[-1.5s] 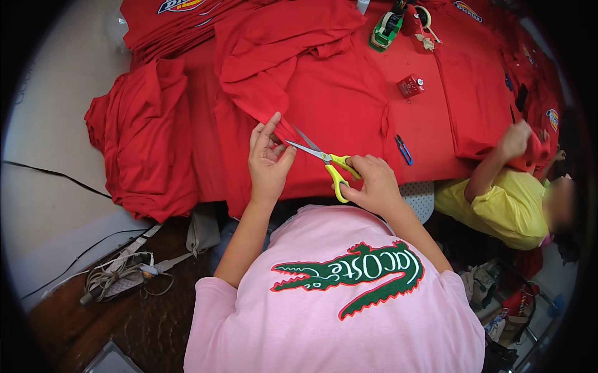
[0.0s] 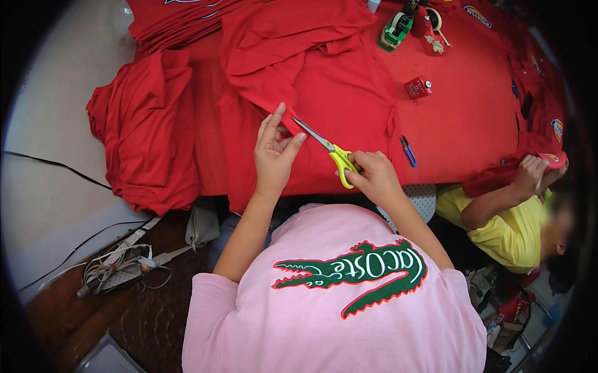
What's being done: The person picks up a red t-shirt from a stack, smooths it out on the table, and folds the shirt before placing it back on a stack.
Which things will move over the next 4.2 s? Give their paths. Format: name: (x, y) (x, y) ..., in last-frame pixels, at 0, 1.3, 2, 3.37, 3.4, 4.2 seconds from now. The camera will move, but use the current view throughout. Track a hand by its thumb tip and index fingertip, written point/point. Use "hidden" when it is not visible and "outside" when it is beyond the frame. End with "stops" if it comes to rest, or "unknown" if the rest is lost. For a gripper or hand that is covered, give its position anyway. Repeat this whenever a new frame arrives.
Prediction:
yellow-handled scissors: (334, 150) (382, 127) (410, 129) (418, 143) stops
red sleeveless Dickies shirt: (290, 61) (287, 63) (310, 85) (290, 123) (291, 125) (219, 83)
left hand: (302, 138)/(282, 102) (302, 164)/(323, 149) (284, 158)/(278, 153) (298, 111)/(307, 90) (302, 117)/(311, 97) (190, 155)/(238, 117)
right hand: (345, 174)/(353, 166) (384, 147)/(390, 145) (403, 146)/(413, 133) (239, 91)/(239, 87) (235, 88)/(232, 87) (324, 113)/(312, 114)

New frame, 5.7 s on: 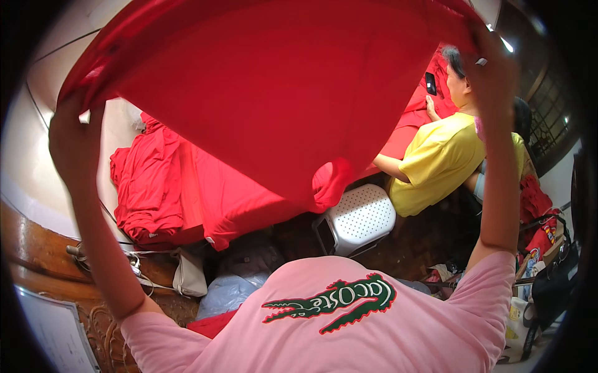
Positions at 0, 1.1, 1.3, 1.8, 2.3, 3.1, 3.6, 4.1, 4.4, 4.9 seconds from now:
red sleeveless Dickies shirt: (276, 84) (214, 106) (195, 91) (243, 158) (242, 156) (240, 154) (238, 152) (242, 159) (241, 161) (241, 144)
left hand: (95, 99)/(87, 94) (81, 131)/(86, 121) (92, 171)/(88, 164) (204, 245)/(205, 237) (227, 173)/(217, 157) (227, 158)/(222, 144) (221, 154)/(214, 141) (226, 163)/(217, 150) (217, 214)/(201, 208) (229, 193)/(225, 194)
right hand: (446, 56)/(447, 45) (323, 20)/(321, 10) (345, 46)/(347, 37) (333, 188)/(329, 183) (232, 170)/(228, 154) (223, 159)/(220, 145) (243, 131)/(243, 119) (232, 172)/(231, 154) (273, 176)/(272, 155) (210, 176)/(221, 165)

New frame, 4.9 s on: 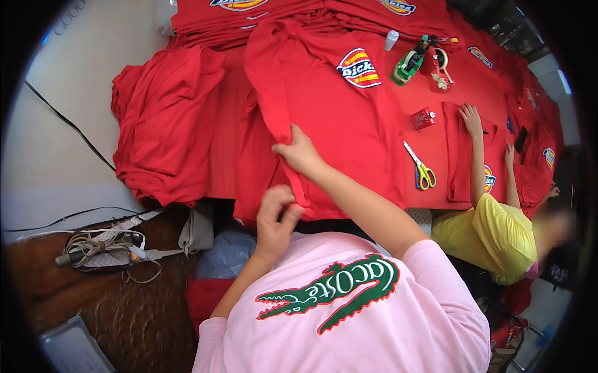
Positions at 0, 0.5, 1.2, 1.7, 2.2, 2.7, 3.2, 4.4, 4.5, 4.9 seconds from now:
red sleeveless Dickies shirt: (332, 126) (230, 144) (318, 124) (322, 122) (321, 127) (316, 132) (316, 146) (362, 84) (396, 42) (351, 134)
left hand: (299, 205)/(293, 202) (186, 71)/(169, 61) (296, 136)/(289, 112) (297, 119)/(285, 93) (299, 128)/(286, 106) (262, 202)/(240, 193) (275, 201)/(277, 204) outside unknown
right hand: (269, 148)/(285, 130) (343, 253)/(310, 199) (327, 158)/(329, 132) (356, 115)/(365, 96) (327, 133)/(338, 112) (377, 190)/(389, 168) (290, 217)/(291, 194) unknown

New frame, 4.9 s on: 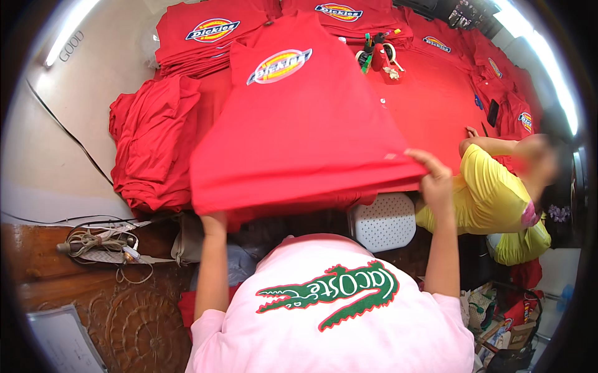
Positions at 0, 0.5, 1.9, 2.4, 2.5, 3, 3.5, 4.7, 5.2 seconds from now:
red sleeveless Dickies shirt: (299, 126) (303, 184) (301, 130) (296, 143) (307, 197) (307, 265) (277, 163) (287, 105) (278, 93)
left hand: (216, 186)/(210, 174) (259, 272)/(256, 267) (241, 70)/(265, 68) (153, 132)/(181, 139) (217, 204)/(238, 214) (177, 296)/(189, 292) (110, 187)/(164, 161) (192, 50)/(239, 51) (187, 40)/(244, 43)
right hand: (425, 177)/(410, 153) (374, 264)/(370, 258) (368, 61)/(351, 63) (436, 97)/(401, 99) (406, 165)/(375, 171) (431, 257)/(406, 262) (439, 129)/(405, 123) (359, 27)/(331, 47) (368, 30)/(331, 39)

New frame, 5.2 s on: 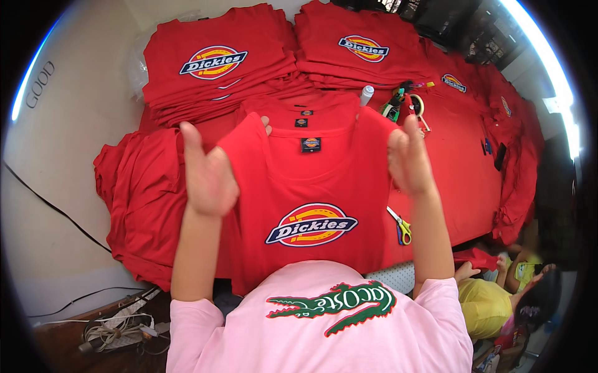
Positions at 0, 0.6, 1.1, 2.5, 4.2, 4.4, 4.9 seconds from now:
red sleeveless Dickies shirt: (310, 219) (321, 204) (312, 219) (306, 221) (343, 266) (319, 244) (331, 292)
left hand: (178, 127)/(258, 122) (352, 240)/(330, 236) (180, 133)/(266, 116) (241, 222)/(243, 224) (89, 234)/(84, 224) (176, 280)/(162, 266) (138, 276)/(125, 259)
right hand: (416, 119)/(372, 132) (358, 255)/(319, 171) (425, 123)/(363, 111) (357, 220)/(354, 214) (511, 178)/(521, 176) (445, 242)/(448, 220) (498, 203)/(492, 145)

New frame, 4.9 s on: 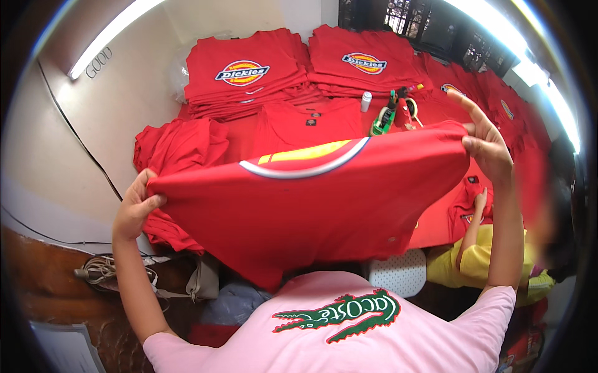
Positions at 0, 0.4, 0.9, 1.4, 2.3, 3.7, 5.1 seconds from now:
red sleeveless Dickies shirt: (313, 196) (278, 84) (305, 156) (308, 185) (305, 182) (301, 238) (283, 133)
left hand: (165, 193)/(158, 179) (170, 79)/(174, 72) (211, 198)/(215, 182) (282, 207)/(282, 189) (256, 135)/(253, 129) (264, 288)/(266, 285) (179, 131)/(178, 132)
right hand: (461, 139)/(448, 99) (372, 24)/(366, 18) (397, 176)/(396, 168) (329, 200)/(332, 179) (343, 125)/(344, 119) (365, 274)/(361, 271) (417, 79)/(407, 72)

